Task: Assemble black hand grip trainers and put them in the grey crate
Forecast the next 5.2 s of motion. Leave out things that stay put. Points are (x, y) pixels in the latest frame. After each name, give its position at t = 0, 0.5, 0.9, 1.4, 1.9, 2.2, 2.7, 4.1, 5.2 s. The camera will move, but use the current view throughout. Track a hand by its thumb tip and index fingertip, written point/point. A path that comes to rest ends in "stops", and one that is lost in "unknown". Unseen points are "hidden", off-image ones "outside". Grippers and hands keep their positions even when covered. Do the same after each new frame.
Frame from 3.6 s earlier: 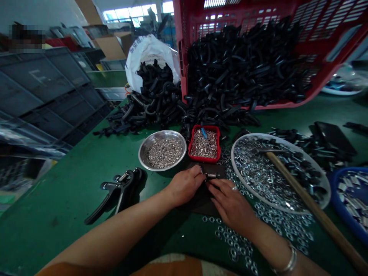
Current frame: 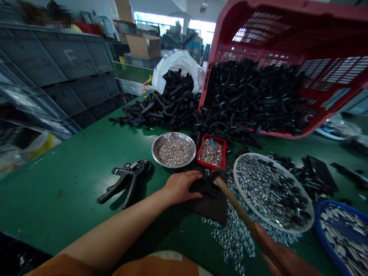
black hand grip trainer: (202, 186) (187, 189) (135, 170) (129, 165) (123, 163) (111, 162) stops
black grip handle with spring mount: hidden hidden hidden hidden hidden (228, 118) (214, 185) (221, 188) (257, 197)
left hand: (200, 195)/(203, 174) (178, 206)/(178, 178) (134, 192)/(126, 161) (115, 178)/(117, 151) (107, 171)/(113, 148) (134, 172)/(137, 151) (219, 193)/(218, 192) (231, 196)/(223, 193) (257, 200)/(256, 198)

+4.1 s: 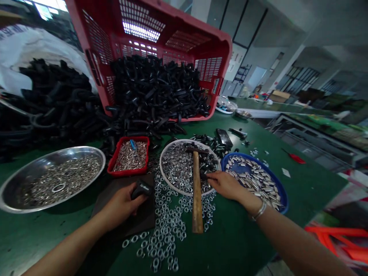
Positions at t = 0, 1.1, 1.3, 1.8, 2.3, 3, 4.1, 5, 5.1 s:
black grip handle with spring mount: (138, 192) (180, 179) (181, 176) (171, 165) (141, 212) (136, 227) (116, 208) (122, 212) (122, 212)
small steel spring: hidden (212, 181) (206, 184) (192, 182) (156, 192) (149, 188) (123, 179) (131, 183) (132, 183)
left hand: (149, 194)/(145, 195) (179, 182)/(181, 180) (178, 180)/(179, 177) (180, 173)/(179, 172) (153, 188)/(152, 190) (151, 202)/(149, 206) (121, 182)/(127, 187) (132, 187)/(133, 197) (131, 187)/(133, 196)
right hand: (211, 179)/(206, 176) (214, 183)/(212, 179) (208, 184)/(206, 180) (195, 186)/(195, 180) (161, 198)/(163, 189) (143, 192)/(145, 177) (172, 181)/(171, 180) (177, 185)/(175, 180) (177, 184)/(178, 182)

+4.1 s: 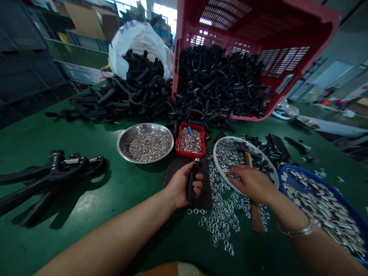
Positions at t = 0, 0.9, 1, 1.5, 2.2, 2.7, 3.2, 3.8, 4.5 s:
black grip handle with spring mount: (191, 182) (195, 187) (195, 187) (195, 187) (191, 183) (193, 186) (190, 183) (189, 182) (187, 173)
small steel spring: (197, 160) (203, 166) (203, 166) (203, 168) (193, 163) (198, 165) (201, 163) (203, 163) (192, 156)
black-knobbed adjustment screw: hidden hidden hidden hidden hidden (270, 165) (202, 176) (196, 182) (201, 166)
left hand: (195, 162)/(200, 168) (202, 169)/(204, 178) (203, 169)/(205, 178) (201, 168)/(208, 177) (200, 166)/(202, 170) (203, 167)/(205, 172) (196, 162)/(204, 176) (193, 169)/(199, 184) (201, 160)/(201, 164)
right hand: (231, 175)/(228, 174) (234, 180)/(230, 175) (233, 180)/(232, 178) (211, 175)/(209, 168) (236, 159)/(232, 153) (266, 163)/(268, 161) (212, 184)/(202, 175) (205, 201)/(195, 190) (205, 163)/(203, 175)

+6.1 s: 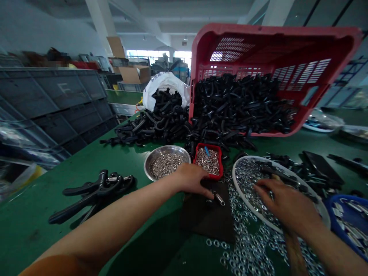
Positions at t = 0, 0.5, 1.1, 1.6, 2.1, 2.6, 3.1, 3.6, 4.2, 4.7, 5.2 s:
wooden-handled hammer: (287, 219) (289, 221) (303, 221) (284, 225) (277, 226) (257, 224) (245, 224) (292, 206) (293, 214) stops
black grip handle with spring mount: (201, 195) (202, 195) (202, 195) (202, 199) (201, 199) (201, 197) (202, 197) (207, 199) (217, 198) (212, 201) (215, 207)
curved black grip handle: hidden hidden hidden hidden hidden hidden hidden hidden hidden (152, 119) (190, 187)
small steel spring: (220, 199) (220, 199) (220, 199) (220, 198) (221, 201) (221, 201) (220, 198) (222, 190) (221, 184) stops
left hand: (213, 194)/(207, 178) (211, 162)/(209, 161) (213, 187)/(213, 179) (218, 184)/(220, 185) (218, 193)/(222, 187) (209, 216)/(207, 186) (210, 213)/(204, 186) (219, 214)/(206, 186) (166, 140)/(164, 136) (154, 118)/(152, 118) (196, 164)/(205, 167)
right hand: (257, 188)/(257, 187) (274, 201)/(282, 188) (292, 217)/(288, 194) (281, 238)/(278, 207) (275, 242)/(272, 210) (267, 256)/(259, 220) (260, 253)/(247, 220) (289, 214)/(290, 209) (212, 186)/(213, 190) (211, 187)/(211, 190) (209, 192)/(209, 185)

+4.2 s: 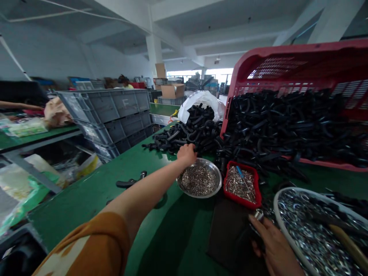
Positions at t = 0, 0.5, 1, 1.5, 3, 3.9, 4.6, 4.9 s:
black grip handle with spring mount: (255, 232) (248, 234) (257, 245) (263, 252) (245, 240) (234, 240) stops
curved black grip handle: hidden (187, 133) (226, 210) (242, 229) (238, 215) (229, 215) stops
small steel spring: (259, 215) (257, 215) (263, 219) (267, 233) hidden (254, 238) stops
left hand: (198, 154)/(195, 149) (190, 132)/(187, 132) (236, 187)/(244, 192) (250, 206)/(255, 208) outside/(243, 205) (237, 188)/(234, 184) (235, 181)/(234, 181) (237, 201)/(245, 197)
right hand: (249, 216)/(249, 221) (248, 216)/(247, 220) (251, 223)/(249, 214) (254, 233)/(254, 234) (253, 223)/(243, 221) (245, 187)/(244, 188) (266, 232)/(262, 234) (265, 233)/(261, 229)

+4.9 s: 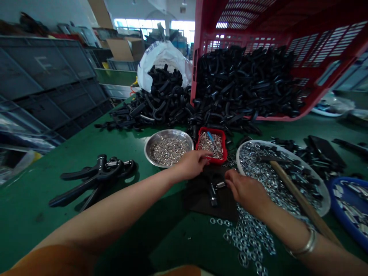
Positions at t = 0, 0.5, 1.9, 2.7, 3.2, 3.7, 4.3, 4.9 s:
wooden-handled hammer: (298, 196) (298, 196) (302, 204) (275, 225) (303, 199) stops
black grip handle with spring mount: (205, 191) (205, 192) (210, 194) (210, 195) (208, 198) (203, 179) (202, 177) (201, 174)
curved black grip handle: (201, 174) (200, 177) hidden (200, 172) (197, 174) (204, 203) (205, 197) (202, 197)
black-knobbed adjustment screw: (214, 199) (213, 198) (214, 202) (213, 201) (213, 205) (210, 171) (208, 172) (206, 168)
small blue-handled tool: (211, 138) (211, 138) (211, 138) (211, 138) (211, 138) (211, 138) (210, 138) (218, 134)
left hand: (207, 161)/(214, 156) (211, 174)/(208, 172) (218, 214)/(219, 171) (216, 216)/(221, 173) (213, 213)/(209, 180) (212, 162)/(205, 184) (207, 174)/(204, 164) (207, 174)/(204, 164)
right hand: (229, 179)/(226, 178) (223, 179)/(220, 179) (298, 208)/(306, 198) (300, 272)/(296, 236) (304, 212)/(297, 200) (224, 181)/(221, 177) (213, 145)/(211, 142) (219, 137)/(218, 135)

